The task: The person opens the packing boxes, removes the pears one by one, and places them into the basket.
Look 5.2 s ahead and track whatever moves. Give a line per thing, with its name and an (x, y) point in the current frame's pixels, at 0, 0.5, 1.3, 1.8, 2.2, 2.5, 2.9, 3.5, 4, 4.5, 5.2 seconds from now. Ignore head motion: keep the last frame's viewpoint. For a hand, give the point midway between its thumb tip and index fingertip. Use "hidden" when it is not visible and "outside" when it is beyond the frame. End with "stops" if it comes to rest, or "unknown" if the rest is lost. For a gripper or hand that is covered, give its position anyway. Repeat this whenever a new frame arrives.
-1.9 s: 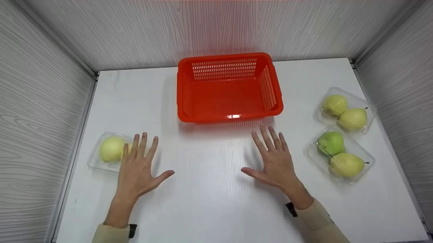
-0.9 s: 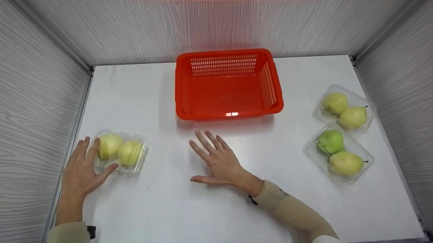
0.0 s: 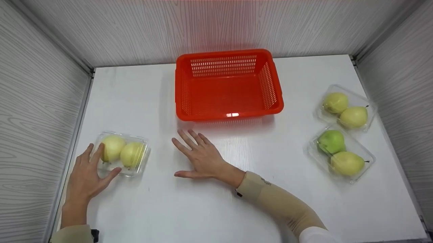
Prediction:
clear plastic clamshell box with two yellow pears: (124, 154) (134, 154) (148, 156) (155, 156) (160, 157) (162, 157) (169, 159) (180, 160) (188, 162) (197, 163) (198, 164)
left hand: (110, 153) (122, 155) (136, 155) (144, 153) (149, 153) (152, 154) (159, 155) (170, 156) (179, 156) (189, 156) (198, 169)
right hand: (171, 153) (169, 153) (170, 152) (174, 156) (177, 154) (180, 154) (187, 157) (197, 160) (206, 162) (215, 164) (202, 146)

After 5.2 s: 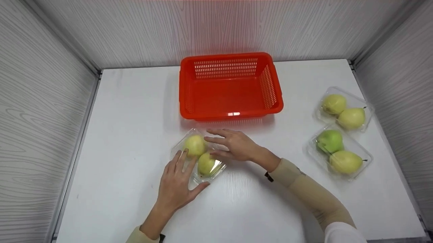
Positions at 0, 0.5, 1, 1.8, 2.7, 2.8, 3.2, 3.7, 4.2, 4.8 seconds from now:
clear plastic clamshell box with two yellow pears: (201, 157) (201, 158) (201, 158) (205, 158) (212, 156) (212, 156) (212, 155) (214, 153) (218, 151) (224, 150)
left hand: (200, 166) (214, 179) (212, 174) (208, 174) (204, 171) (204, 170) (202, 168) (202, 163) (203, 159) (207, 155)
right hand: (205, 144) (187, 141) (186, 142) (195, 141) (211, 139) (213, 139) (219, 139) (227, 143) (234, 147) (242, 152)

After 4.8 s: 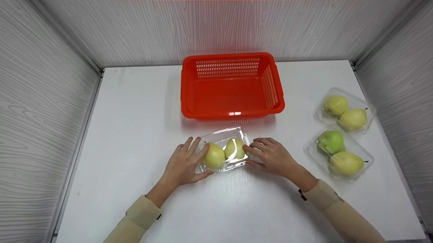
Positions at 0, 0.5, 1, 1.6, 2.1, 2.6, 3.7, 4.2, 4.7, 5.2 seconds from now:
clear plastic clamshell box with two yellow pears: (225, 149) (232, 149) (238, 148) stops
left hand: (208, 154) (213, 150) (219, 149) (221, 149) (214, 150) (204, 147) (211, 155) stops
right hand: (242, 151) (250, 154) (257, 154) (258, 153) (251, 152) (237, 156) (221, 164) stops

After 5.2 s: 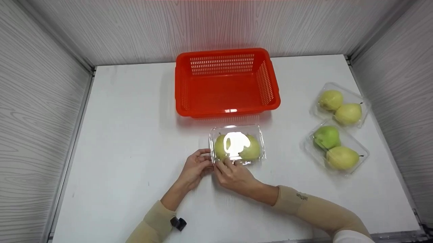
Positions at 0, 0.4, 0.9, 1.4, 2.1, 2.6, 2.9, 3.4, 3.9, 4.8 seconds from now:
right hand: (216, 163) (215, 162) (215, 161) (216, 160) (220, 159) (225, 157) (228, 157) (237, 155) (248, 152) (258, 150)

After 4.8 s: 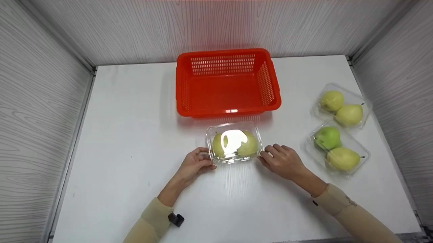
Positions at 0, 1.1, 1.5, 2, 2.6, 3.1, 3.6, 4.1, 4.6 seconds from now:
left hand: (210, 154) (223, 164) (232, 164) (240, 161) stops

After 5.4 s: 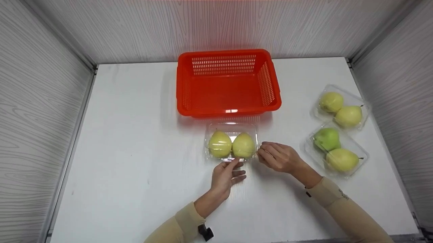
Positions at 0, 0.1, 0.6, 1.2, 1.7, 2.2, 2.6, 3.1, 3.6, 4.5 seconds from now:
clear plastic clamshell box with two yellow pears: (232, 142) (232, 142) (232, 142) (232, 142) (232, 142) (232, 141) (232, 141) (231, 141) (226, 143) (220, 148)
left hand: (236, 156) (233, 156) (222, 155) (206, 150) (202, 141) (203, 135) (205, 133) (204, 135) (199, 140) (193, 148)
right hand: (255, 146) (256, 145) (257, 144) (257, 140) (256, 136) (257, 132) (257, 129) (256, 125) (250, 120) (242, 111)

